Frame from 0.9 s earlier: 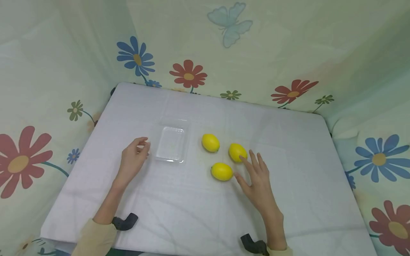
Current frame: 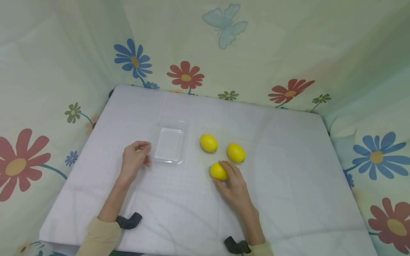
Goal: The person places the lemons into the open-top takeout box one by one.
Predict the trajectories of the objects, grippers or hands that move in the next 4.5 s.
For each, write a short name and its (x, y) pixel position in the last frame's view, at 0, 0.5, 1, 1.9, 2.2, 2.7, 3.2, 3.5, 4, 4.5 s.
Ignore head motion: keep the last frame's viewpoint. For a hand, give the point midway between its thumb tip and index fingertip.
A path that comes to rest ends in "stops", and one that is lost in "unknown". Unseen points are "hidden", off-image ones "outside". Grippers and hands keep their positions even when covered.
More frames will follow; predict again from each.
yellow lemon: (220, 171) (219, 172) (211, 168) (164, 154) (164, 156) (165, 157) stops
right hand: (226, 172) (225, 172) (217, 169) (170, 154) (169, 155) (174, 154) (219, 151) (240, 150) stops

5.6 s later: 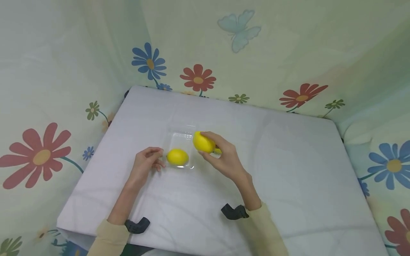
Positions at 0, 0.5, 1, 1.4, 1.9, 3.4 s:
yellow lemon: (204, 142) (178, 138) (176, 142) (177, 142) stops
yellow lemon: (218, 150) (218, 150) (218, 150) (218, 150) (218, 150) (201, 133)
right hand: (210, 144) (182, 138) (182, 140) (182, 140) (199, 139) (208, 132)

